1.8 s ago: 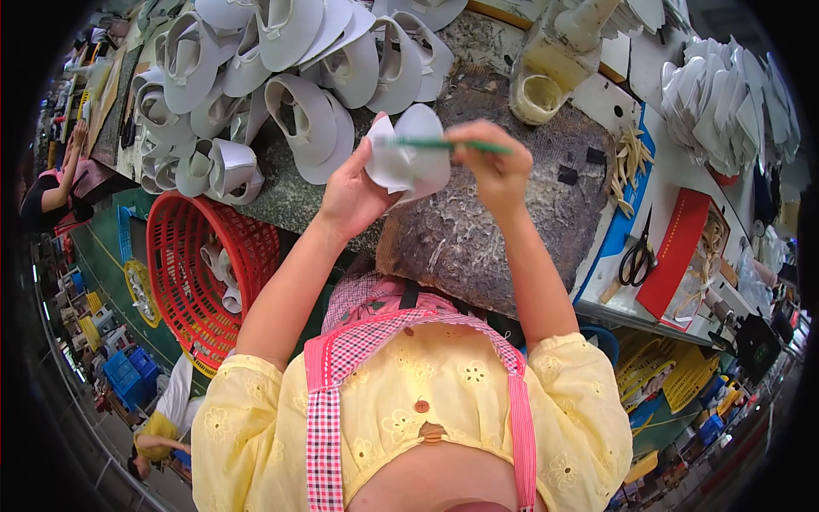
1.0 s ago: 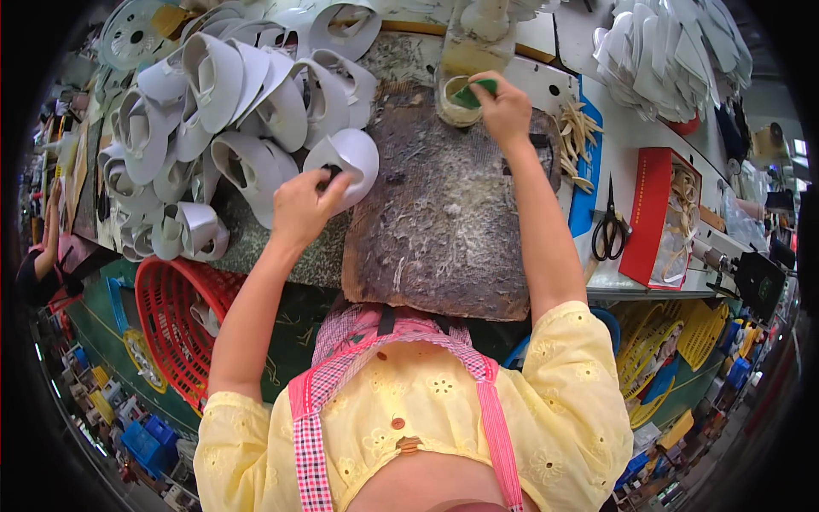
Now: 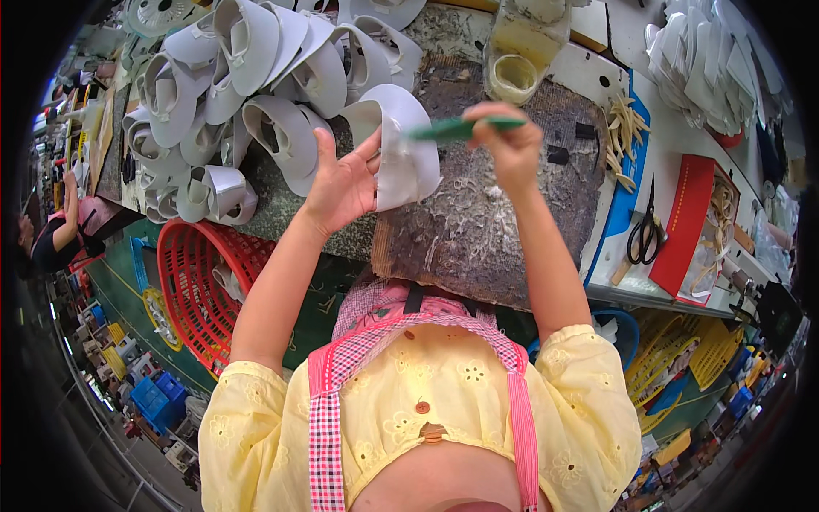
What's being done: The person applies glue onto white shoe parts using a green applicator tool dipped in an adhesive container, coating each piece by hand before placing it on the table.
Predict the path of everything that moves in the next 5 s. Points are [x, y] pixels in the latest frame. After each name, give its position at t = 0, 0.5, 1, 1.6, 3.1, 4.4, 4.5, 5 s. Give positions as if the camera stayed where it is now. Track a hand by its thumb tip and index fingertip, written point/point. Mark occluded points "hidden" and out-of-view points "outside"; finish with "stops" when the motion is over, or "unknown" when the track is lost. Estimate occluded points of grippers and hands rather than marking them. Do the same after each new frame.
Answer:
green glue brush: [461, 128] [441, 101] [554, 81] [546, 128] [456, 123] [454, 208] [511, 135] [573, 96]
white shoe upper: [399, 147] [397, 154] [378, 149] [394, 152] [390, 161] [375, 166] [362, 158] [382, 164]
left hand: [310, 126]/[396, 127] [284, 138]/[380, 128] [290, 133]/[371, 128] [403, 213]/[410, 196] [290, 148]/[389, 127] [271, 128]/[358, 116] [270, 124]/[354, 115] [310, 121]/[382, 124]
right hand: [465, 131]/[460, 123] [468, 115]/[465, 104] [559, 84]/[556, 81] [582, 128]/[565, 116] [486, 118]/[481, 104] [460, 183]/[453, 174] [508, 132]/[507, 120] [576, 94]/[574, 88]

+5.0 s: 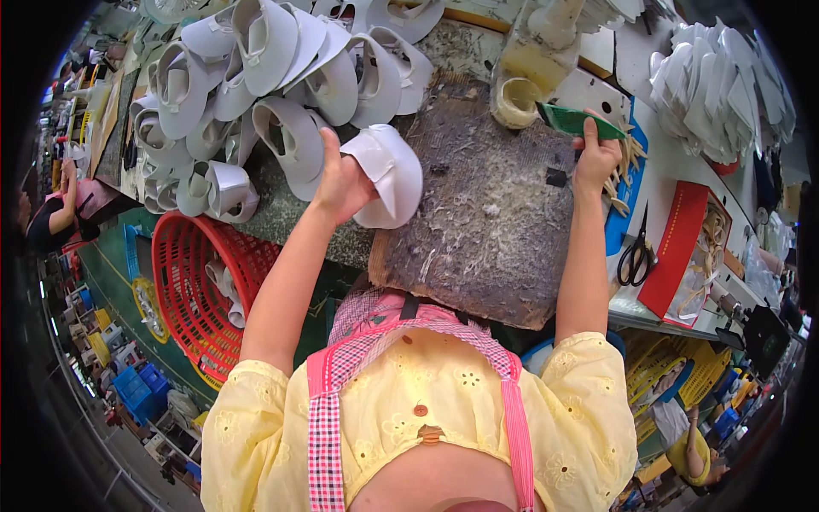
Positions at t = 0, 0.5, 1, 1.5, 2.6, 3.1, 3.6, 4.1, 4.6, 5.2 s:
green glue brush: [576, 122] [460, 189] [435, 177] [559, 100] [394, 110] [375, 160] [469, 149] [456, 166] [449, 174] [449, 184]
white shoe upper: [386, 175] [400, 178] [381, 176] [360, 162] [348, 180] [307, 192] [167, 295] [237, 240] [206, 268] hidden
white shoe upper: [229, 191] [229, 191] [229, 191] [229, 191] [229, 191] [229, 191] [229, 191] [229, 191] [229, 191] [250, 153]
left hand: [320, 127]/[389, 136] [304, 125]/[403, 132] [287, 130]/[388, 129] [398, 197]/[383, 187] [308, 219]/[356, 188] [282, 247]/[338, 206] [157, 293]/[183, 288] [211, 225]/[202, 227] [175, 272]/[173, 282] [227, 171]/[237, 159]
right hand: [579, 121]/[578, 114] [451, 176]/[444, 166] [443, 191]/[437, 177] [563, 101]/[562, 98] [420, 112]/[409, 104] [381, 156]/[372, 150] [483, 127]/[468, 123] [471, 149]/[460, 148] [460, 154]/[453, 153] [472, 161]/[464, 158]

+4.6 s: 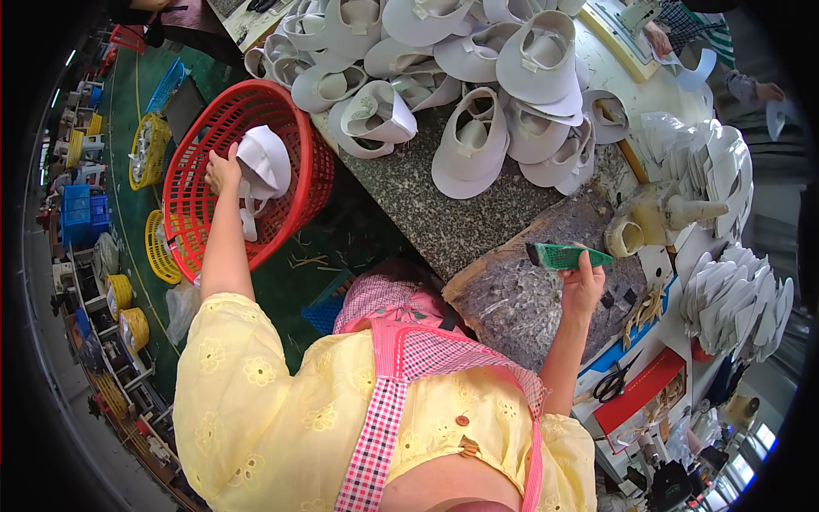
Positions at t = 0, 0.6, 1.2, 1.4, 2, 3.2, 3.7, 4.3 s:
green glue brush: [567, 257] [566, 265] [651, 253] [649, 275] [570, 219] [595, 258] [642, 243] [600, 289]
white shoe upper: [379, 115] [489, 134] [531, 205] [515, 206] [513, 215] [555, 198] [528, 190] [543, 258]
left hand: [231, 141]/[219, 149] [478, 134]/[481, 128] [498, 181]/[510, 184] [469, 192]/[478, 181] [505, 243]/[517, 220] [523, 152]/[571, 177] [522, 240]/[504, 214] [564, 252]/[554, 253]
right hand: [585, 252]/[578, 245] [592, 262]/[585, 255] [650, 254]/[655, 250] [650, 276]/[652, 271] [572, 219]/[573, 213] [584, 274]/[589, 267] [642, 247]/[645, 245] [611, 292]/[609, 286]

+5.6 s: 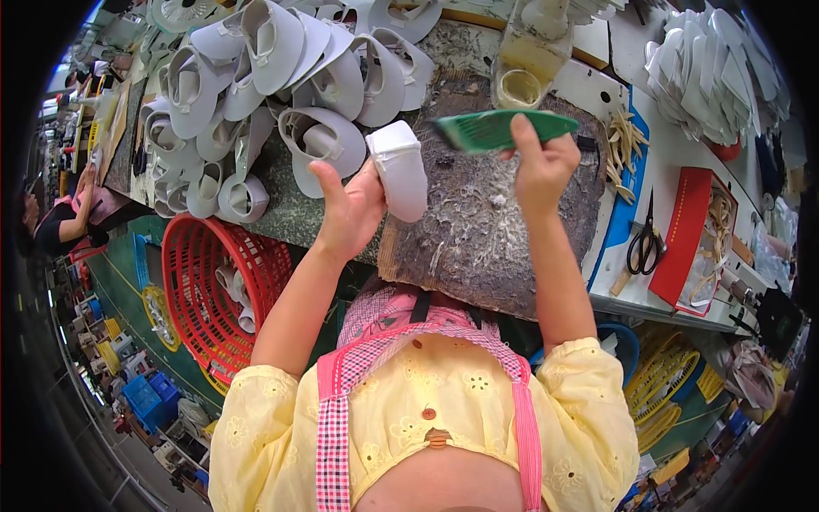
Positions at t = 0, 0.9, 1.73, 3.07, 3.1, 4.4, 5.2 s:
green glue brush: [502, 129] [528, 88] [479, 134] [497, 138] [490, 139] [472, 160] [424, 179]
white shoe upper: [399, 169] [407, 167] [417, 182] [394, 188] [394, 188] [371, 145] [384, 151]
left hand: [302, 164]/[404, 141] [369, 114]/[404, 131] [375, 145]/[424, 156] [367, 142]/[369, 147] [366, 143]/[363, 140] [333, 123]/[332, 125] [371, 148]/[363, 124]
right hand: [499, 123]/[497, 123] [535, 89]/[543, 84] [479, 150]/[481, 145] [517, 131]/[516, 131] [504, 135]/[503, 134] [476, 162]/[477, 157] [431, 181]/[427, 173]

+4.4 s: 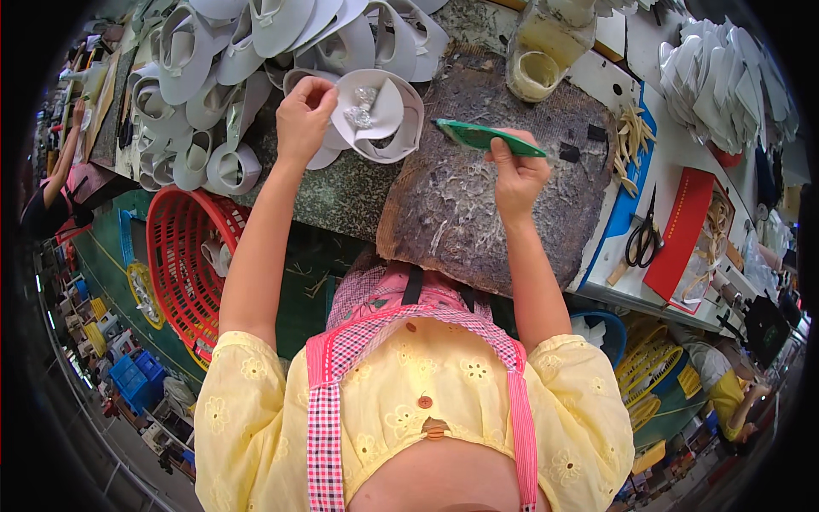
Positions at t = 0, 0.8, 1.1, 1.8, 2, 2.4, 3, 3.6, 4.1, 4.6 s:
green glue brush: [488, 138] [435, 154] [400, 167] [392, 207] [374, 222] [373, 191] [340, 183] [365, 187] [343, 178] [354, 210]
white shoe upper: [377, 115] [393, 122] [402, 140] [360, 204] [351, 207] [358, 169] [344, 174] [347, 172] [348, 177] [369, 226]
left hand: [338, 90]/[336, 91] [380, 118]/[374, 92] [373, 145]/[374, 133] [338, 239]/[329, 239] [342, 237]/[334, 237] [366, 208]/[351, 204] [330, 203]/[320, 194] [329, 203]/[321, 197] [327, 204]/[322, 200] [340, 243]/[330, 241]
right hand: [492, 141]/[493, 136] [442, 157]/[438, 148] [405, 174]/[398, 168] [389, 212]/[377, 206] [387, 221]/[375, 215] [385, 190]/[372, 185] [356, 197]/[347, 190] [351, 190]/[349, 186] [350, 184]/[348, 177] [362, 214]/[348, 207]

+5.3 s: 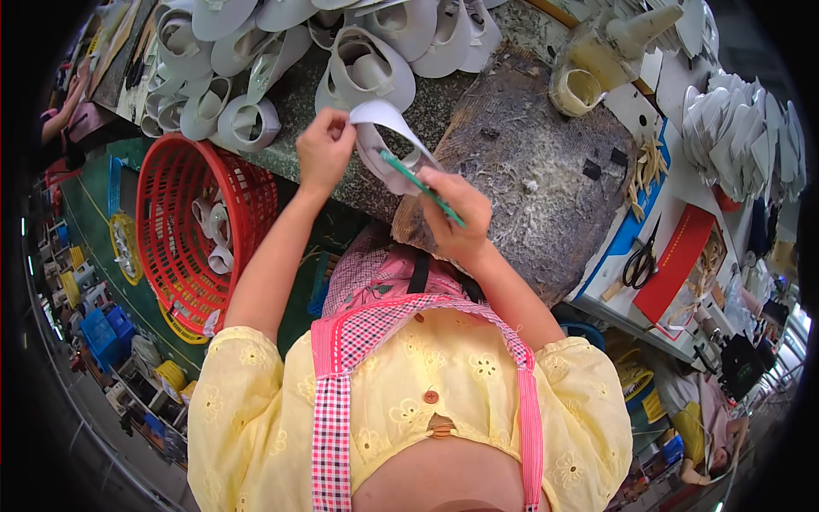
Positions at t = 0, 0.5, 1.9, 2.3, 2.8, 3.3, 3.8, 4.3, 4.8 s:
green glue brush: [420, 186] [364, 186] [456, 180] [586, 91] [617, 143] [504, 132] [501, 140] [597, 95] [521, 122]
white shoe upper: [248, 123] [248, 123] [241, 121] [440, 89] [442, 123] [436, 141] [439, 146] [451, 121] [465, 129]
left hand: [353, 127]/[351, 123] [343, 176]/[343, 181] [283, 122]/[266, 109] [418, 183]/[452, 153] [420, 168]/[422, 143] [420, 173]/[433, 161] [447, 155]/[446, 158] [425, 85]/[463, 120] [426, 87]/[478, 126]
right hand: [419, 197]/[421, 182] [373, 191]/[360, 182] [475, 178]/[471, 164] [596, 90]/[598, 82] [624, 139]/[626, 130] [508, 129]/[506, 119] [511, 154]/[510, 141] [611, 94]/[610, 87] [528, 125]/[528, 114]

